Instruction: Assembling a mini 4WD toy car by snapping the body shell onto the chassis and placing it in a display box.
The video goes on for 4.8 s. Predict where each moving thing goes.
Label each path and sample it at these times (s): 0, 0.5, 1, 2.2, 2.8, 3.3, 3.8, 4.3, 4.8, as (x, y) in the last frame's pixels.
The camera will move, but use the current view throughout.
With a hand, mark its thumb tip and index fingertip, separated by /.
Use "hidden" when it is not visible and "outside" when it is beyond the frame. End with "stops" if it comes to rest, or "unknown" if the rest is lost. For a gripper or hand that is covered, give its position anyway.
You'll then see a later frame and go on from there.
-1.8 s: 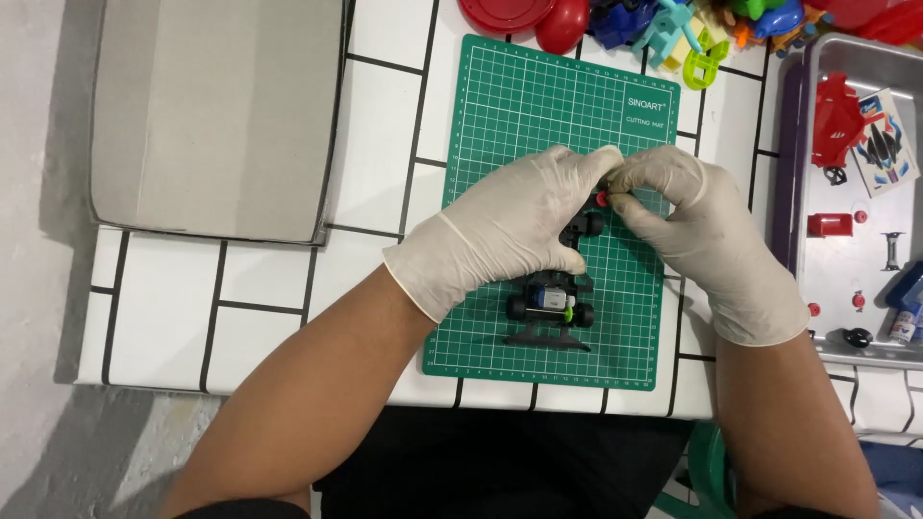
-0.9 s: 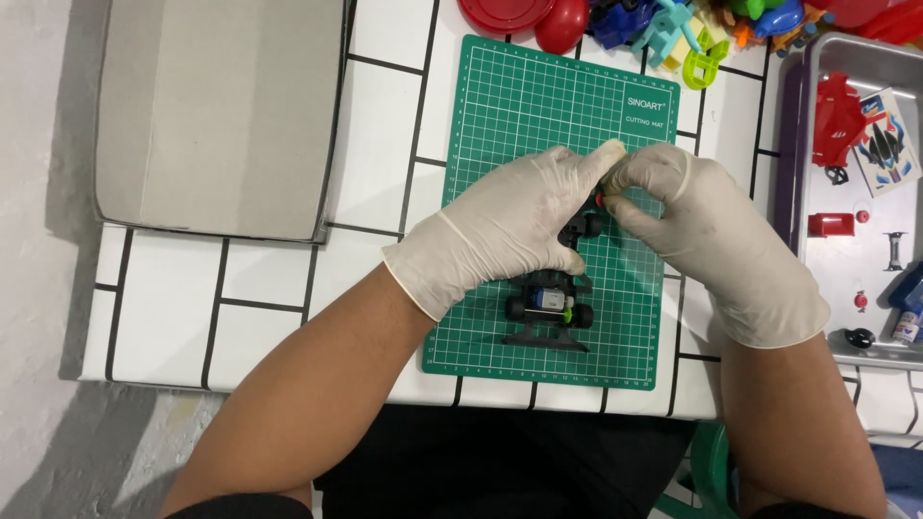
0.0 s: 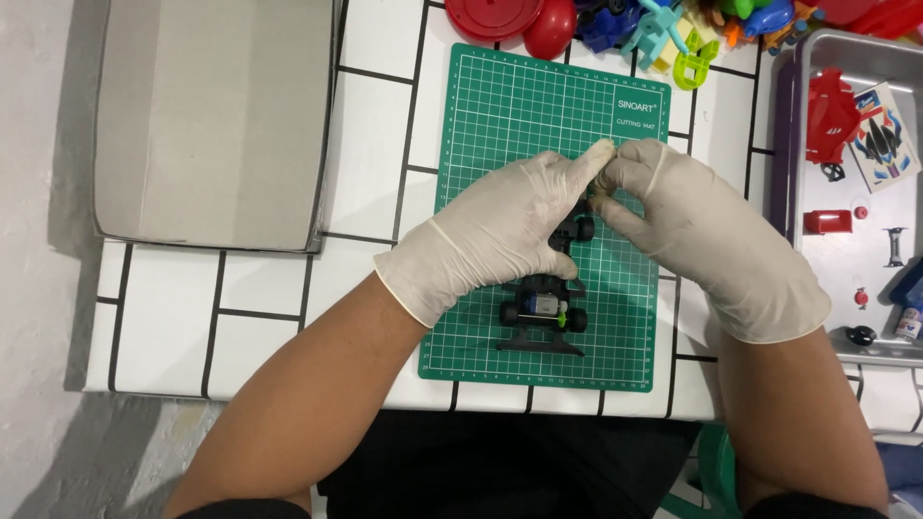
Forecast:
left hand: (576, 285)/(614, 143) (575, 287)/(613, 140) (576, 286)/(610, 136) (575, 284)/(613, 133) (578, 285)/(611, 133) (574, 284)/(611, 130) (576, 284)/(611, 133) (567, 285)/(608, 121) (565, 287)/(607, 125)
right hand: (600, 208)/(602, 200) (614, 212)/(605, 187) (604, 206)/(608, 196) (604, 207)/(604, 195) (600, 209)/(601, 194) (614, 208)/(616, 186) (604, 205)/(604, 197) stops

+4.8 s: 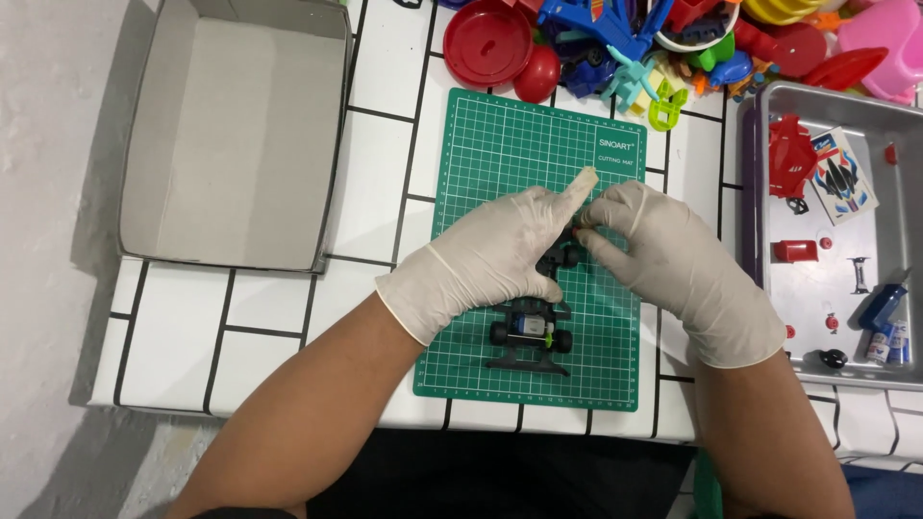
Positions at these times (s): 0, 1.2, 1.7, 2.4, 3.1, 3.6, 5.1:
black mini 4WD chassis: (534, 307) (542, 309) (569, 306) stops
small red guide roller: hidden (590, 242) (617, 243) (612, 248) stops
small red guide roller: (789, 332) (789, 332) (789, 332) (814, 290) (544, 228) stops
left hand: (552, 308)/(587, 161) (561, 310)/(598, 169) (592, 300)/(627, 185) (545, 219)/(544, 201) (528, 229)/(531, 196) (528, 229)/(534, 187) (526, 228)/(535, 182)
right hand: (587, 238)/(585, 230) (626, 268)/(615, 234) (840, 341)/(836, 321) (803, 298)/(819, 292) (547, 237)/(536, 216) (540, 232)/(533, 213) (550, 238)/(530, 214)

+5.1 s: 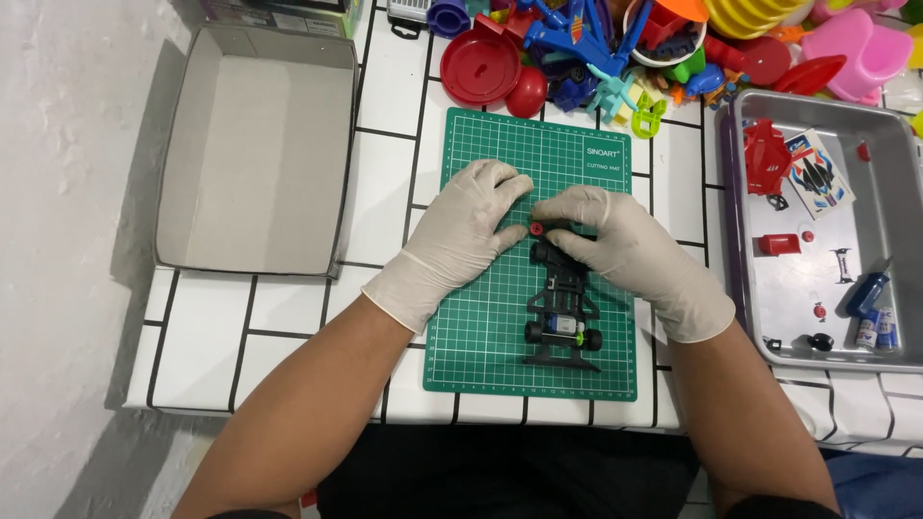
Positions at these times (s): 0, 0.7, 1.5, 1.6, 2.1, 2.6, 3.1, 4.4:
left hand: (526, 230)/(533, 187) (525, 230)/(534, 188) (533, 199)/(538, 142) (535, 197)/(536, 139) (530, 193)/(528, 134) (566, 214)/(564, 195) (574, 206)/(570, 190) (547, 265)/(537, 181)
right hand: (549, 237)/(529, 215) (581, 254)/(572, 238) (855, 322)/(840, 312) (837, 313)/(831, 309) (823, 304)/(819, 307) (694, 231)/(700, 217) (569, 203)/(571, 200) (555, 231)/(553, 217)

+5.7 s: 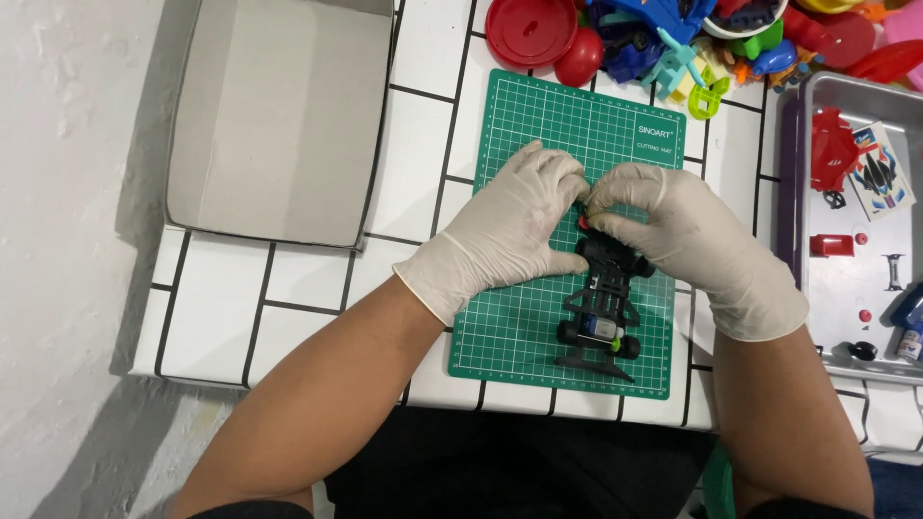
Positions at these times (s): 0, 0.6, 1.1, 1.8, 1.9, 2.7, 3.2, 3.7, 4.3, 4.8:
right hand: (592, 221)/(589, 218) (587, 229)/(587, 224) (594, 218)/(591, 218) (596, 217)/(590, 206) (596, 218)/(590, 205) (606, 219)/(586, 199) (597, 215)/(592, 211) (594, 217)/(596, 209) (610, 212)/(594, 192) (594, 216)/(586, 204)

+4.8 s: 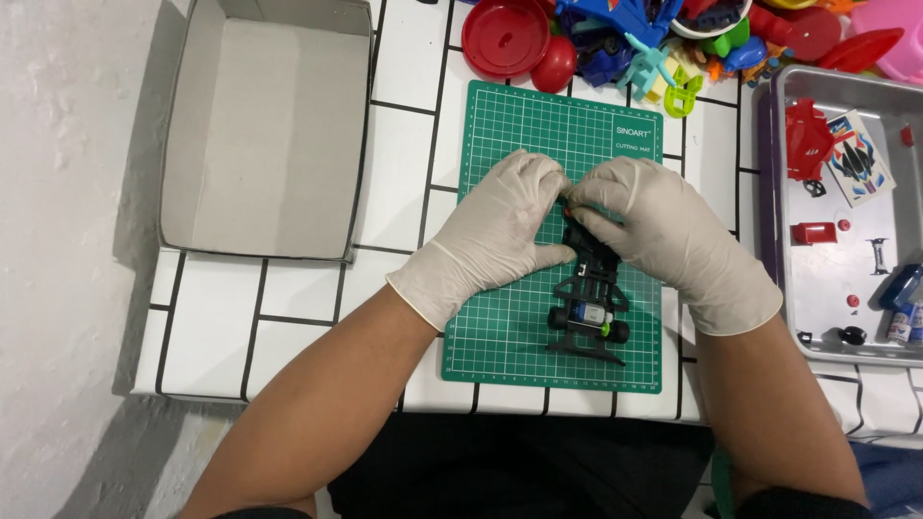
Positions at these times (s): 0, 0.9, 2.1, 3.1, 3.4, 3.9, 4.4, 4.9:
black mini 4WD chassis: (594, 290) (596, 287) (577, 275) (573, 266) (589, 277) (575, 259) stops
small red guide roller: hidden (637, 226) (597, 202) (597, 194) (610, 199) stops
small red guide roller: (568, 211) (570, 212) (533, 209) (534, 196) stops
small red guide roller: (844, 225) (844, 225) hidden hidden hidden (665, 339) (617, 336) (617, 330)
left hand: (577, 258)/(564, 198) (577, 264)/(572, 200) (565, 243)/(557, 210) (569, 230)/(569, 174) (601, 244)/(599, 182) (601, 350)/(618, 284) (596, 341)/(608, 289) (595, 342)/(608, 290)
right hand: (578, 215)/(569, 205) (651, 217)/(638, 190) (840, 240)/(843, 212) (847, 236)/(842, 235) (851, 240)/(854, 245) (652, 354)/(656, 325) (609, 347)/(615, 324) (615, 337)/(615, 318)

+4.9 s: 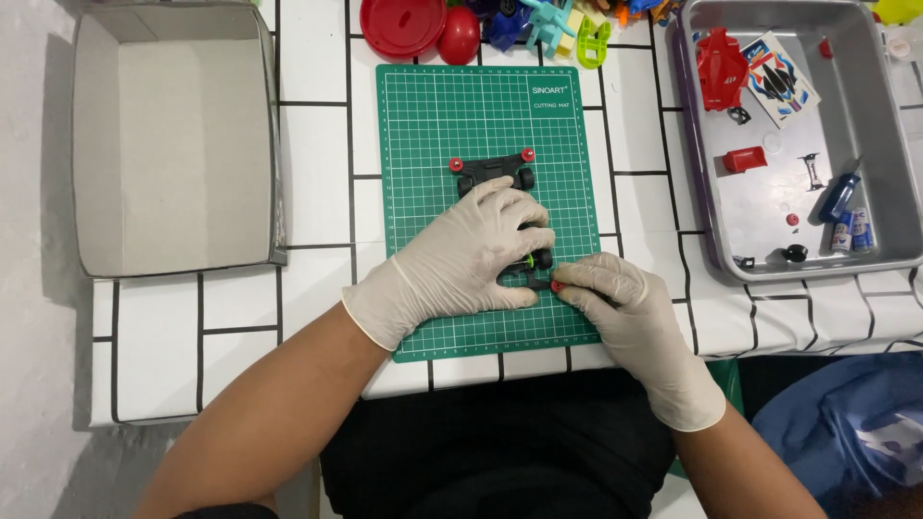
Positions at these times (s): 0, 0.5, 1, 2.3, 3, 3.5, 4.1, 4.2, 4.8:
black mini 4WD chassis: (505, 223) (503, 223) (503, 225) (518, 239) (503, 227) stops
left hand: (539, 301)/(543, 248) (539, 301)/(541, 246) (536, 303)/(547, 243) (519, 200)/(519, 174) (542, 313)/(560, 239) (544, 303)/(540, 248) stops
right hand: (557, 293)/(554, 274) (553, 296)/(552, 277) (595, 337)/(605, 310) (805, 232)/(797, 227) (601, 295)/(599, 285) (563, 284)/(562, 276) (558, 286)/(556, 280) (561, 287)/(558, 281) (565, 290)/(558, 283)

